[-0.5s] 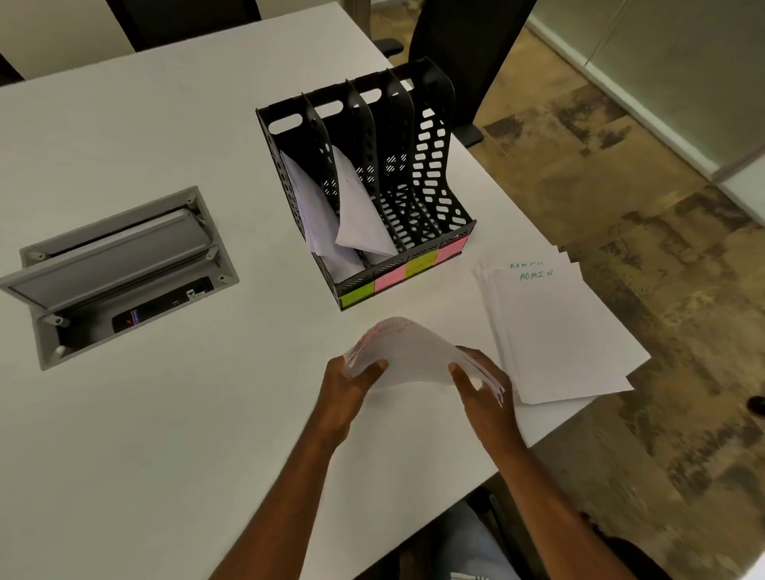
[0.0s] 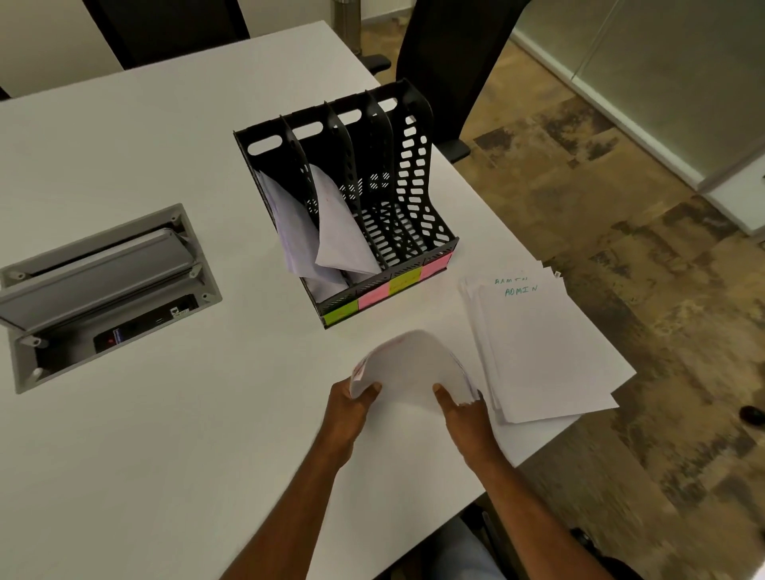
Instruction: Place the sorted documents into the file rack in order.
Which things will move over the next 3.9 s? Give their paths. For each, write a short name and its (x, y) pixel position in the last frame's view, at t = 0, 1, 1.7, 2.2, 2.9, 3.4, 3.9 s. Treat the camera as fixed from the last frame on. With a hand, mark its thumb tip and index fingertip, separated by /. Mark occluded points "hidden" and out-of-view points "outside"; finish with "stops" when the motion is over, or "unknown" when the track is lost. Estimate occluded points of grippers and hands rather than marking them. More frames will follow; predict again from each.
paper stack with red writing: (412, 368) (434, 166) (379, 209) (376, 216) stops
paper stack with green ADMIN writing: (547, 347) (547, 347) (547, 347) (532, 352) (482, 361) (477, 328) (460, 275)
left hand: (384, 380)/(378, 363) (326, 312)/(333, 304) (317, 301)/(322, 312) (400, 333)/(404, 344) (472, 331)/(457, 335) (458, 309)/(456, 301) (435, 276)/(437, 255)
right hand: (436, 384)/(443, 373) (469, 228)/(466, 208) (395, 255)/(403, 221) (527, 322)/(547, 309) (522, 343)/(542, 343) (526, 311)/(533, 306) (524, 276)/(534, 253)

